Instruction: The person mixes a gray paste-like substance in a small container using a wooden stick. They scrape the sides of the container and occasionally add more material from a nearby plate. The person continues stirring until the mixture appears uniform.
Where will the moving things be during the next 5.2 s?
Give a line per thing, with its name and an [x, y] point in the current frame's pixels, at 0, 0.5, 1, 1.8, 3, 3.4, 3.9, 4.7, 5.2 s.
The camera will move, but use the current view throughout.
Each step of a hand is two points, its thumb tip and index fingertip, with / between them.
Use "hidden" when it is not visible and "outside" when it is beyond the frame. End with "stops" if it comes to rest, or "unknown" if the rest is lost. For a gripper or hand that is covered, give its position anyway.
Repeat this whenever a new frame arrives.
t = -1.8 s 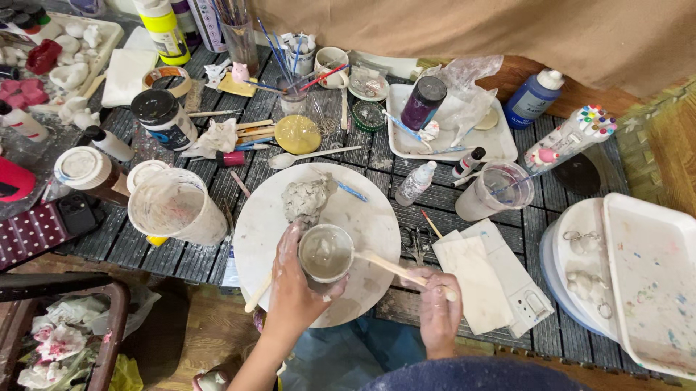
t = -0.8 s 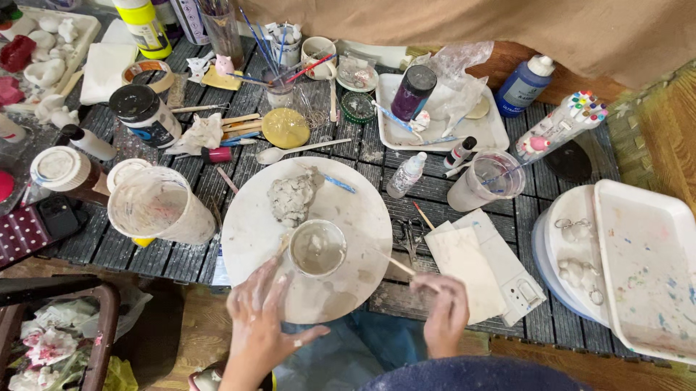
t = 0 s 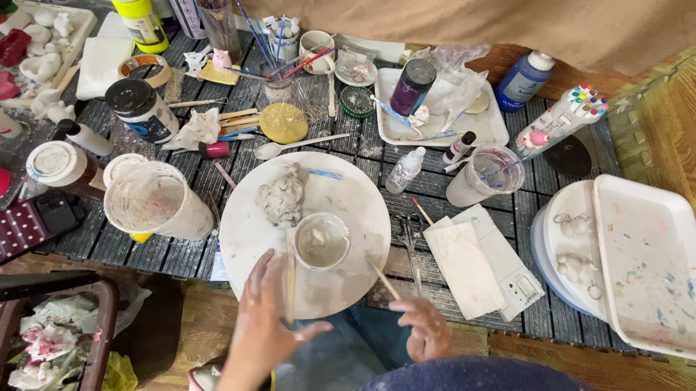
small clear cup of gray paste: [322, 241] [322, 241] [322, 241] [285, 251] [218, 337] [216, 338] [214, 331] [225, 329] [228, 328]
wooden stirring stick: [387, 285] [386, 295] [390, 291] [355, 295] [289, 299] [263, 298] [272, 311] [275, 337] [285, 330]
left hand: [326, 328]/[277, 259] [307, 289]/[280, 261] [313, 292]/[287, 264] [314, 287]/[278, 221] [270, 352]/[212, 292] [264, 354]/[220, 291] stops
right hand: [416, 321]/[406, 317] [419, 335]/[406, 328] [446, 296]/[426, 304] [390, 306]/[379, 306] [311, 327]/[301, 322] [285, 324]/[272, 319] [300, 334]/[301, 338] [301, 366]/[301, 354] [311, 351]/[307, 348]

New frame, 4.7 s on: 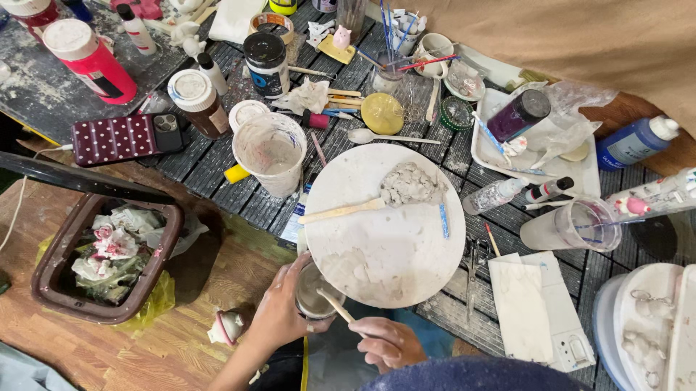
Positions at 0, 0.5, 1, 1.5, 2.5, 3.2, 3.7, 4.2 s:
small clear cup of gray paste: [319, 291] [319, 291] [320, 294] [316, 300] [314, 321] [390, 260] stops
wooden stirring stick: [343, 313] [352, 310] [381, 298] [379, 307] [431, 299] [450, 280] [477, 281] [477, 287]
lump of gray clay: [411, 186] [411, 186] [411, 186] [411, 186] [411, 186] [411, 186] [411, 186] [430, 198]
left hand: [329, 322]/[304, 253] [330, 322]/[306, 252] [332, 323]/[304, 255] [325, 328]/[307, 265] [317, 361]/[310, 269] [390, 301]/[388, 221] [379, 288]/[369, 215] [441, 210]/[452, 191]
right hand: [361, 349]/[364, 338] [373, 338]/[367, 335] [407, 329]/[400, 325] [408, 322]/[400, 323] [466, 305]/[452, 301] [480, 294]/[484, 290] [508, 298]/[504, 291] [507, 301]/[501, 294]

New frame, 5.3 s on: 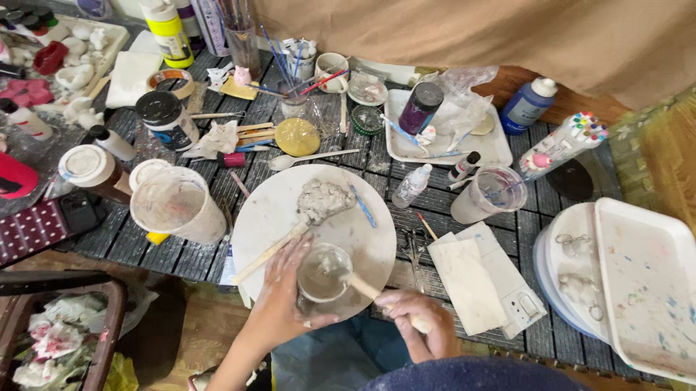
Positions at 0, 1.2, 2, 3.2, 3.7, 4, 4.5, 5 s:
small clear cup of gray paste: [324, 274] [328, 277] [349, 269] stops
wooden stirring stick: [383, 299] [365, 267] [365, 286] [388, 260] [390, 232] [387, 236] [375, 278] [386, 282]
lump of gray clay: [324, 200] [324, 200] [322, 202] [286, 216] [299, 203] stops
flat wooden sculpting tool: [270, 254] [270, 254] [270, 254] [270, 254] [337, 281] [314, 294] [280, 266] [277, 265]
left hand: [339, 320]/[307, 240] [335, 322]/[298, 255] [343, 216]/[336, 179] [303, 240]/[276, 193] [346, 320]/[341, 282] [325, 312]/[316, 293] [299, 284]/[292, 260] [301, 271]/[297, 253]
right hand: [398, 314]/[395, 311] [375, 269]/[369, 268] [378, 285]/[374, 279] [400, 260]/[396, 258] [399, 238]/[396, 235] [394, 241]/[390, 238] [383, 278]/[380, 276] [397, 278]/[387, 277]

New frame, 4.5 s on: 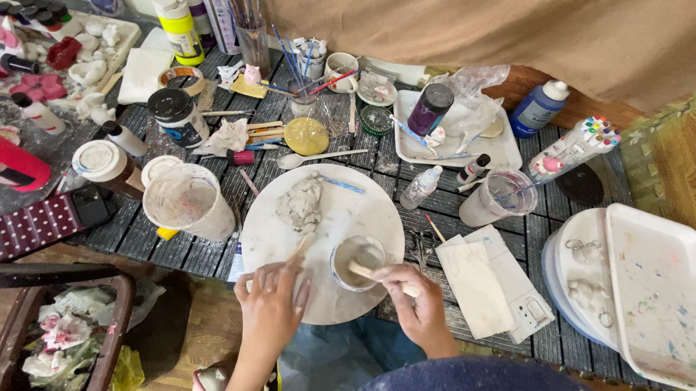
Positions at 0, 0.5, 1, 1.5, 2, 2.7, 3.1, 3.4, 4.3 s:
wooden stirring stick: [383, 279] [393, 283] [390, 287] [387, 282] [387, 286] [396, 280] [386, 284] [386, 278] [404, 271]
right hand: [392, 279]/[389, 277] [405, 280]/[394, 278] [405, 294]/[397, 292] [401, 289]/[392, 286] [400, 286]/[387, 282] [407, 277]/[395, 275] [404, 279]/[390, 277] [402, 277]/[387, 276] [427, 274]/[415, 272]

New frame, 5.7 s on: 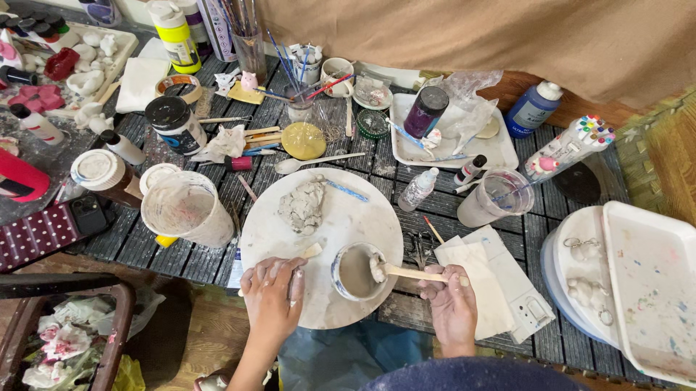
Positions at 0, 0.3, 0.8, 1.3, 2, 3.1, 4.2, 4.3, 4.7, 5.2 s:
wooden stirring stick: [419, 275] [416, 274] [375, 288] [380, 294] [388, 288] [386, 281] [388, 281] [385, 272] [383, 283] [406, 270]
left hand: [301, 276]/[302, 259] [309, 278]/[302, 261] [306, 278]/[301, 260] [307, 278]/[302, 261] [306, 278]/[301, 262] [306, 278]/[302, 262] [306, 279]/[302, 263] [306, 279]/[302, 263] [306, 278]/[303, 262] [338, 319]/[310, 260]
right hand: [456, 275]/[445, 275] [451, 276]/[440, 275] [381, 299]/[388, 297] [391, 296]/[387, 298] [399, 289]/[390, 292] [401, 277]/[391, 285] [395, 274]/[384, 280] [399, 276]/[389, 278] [393, 276]/[385, 281] [449, 274]/[436, 273]

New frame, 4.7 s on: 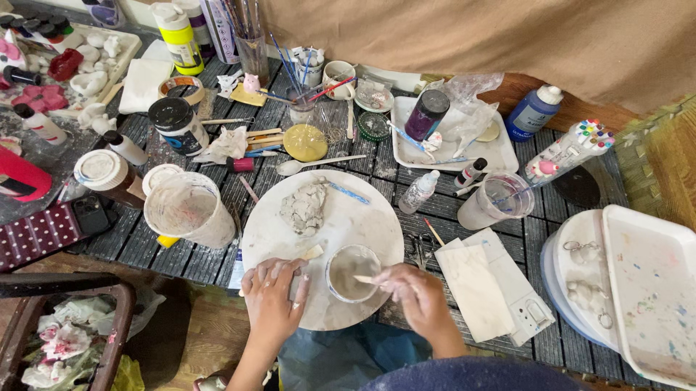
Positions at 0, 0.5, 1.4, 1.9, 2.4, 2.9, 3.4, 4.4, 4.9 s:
wooden stirring stick: [383, 282] [406, 269] [403, 274] stops
left hand: [307, 278]/[303, 262] [338, 318]/[310, 260] [359, 312]/[334, 243] stops
right hand: [393, 276]/[385, 281] [449, 273]/[436, 272] [439, 277]/[429, 274] [441, 274]/[429, 272] [440, 271]/[429, 266] [439, 271]/[428, 266] [449, 277]/[441, 272] [439, 272]/[432, 265] [437, 270]/[431, 264]

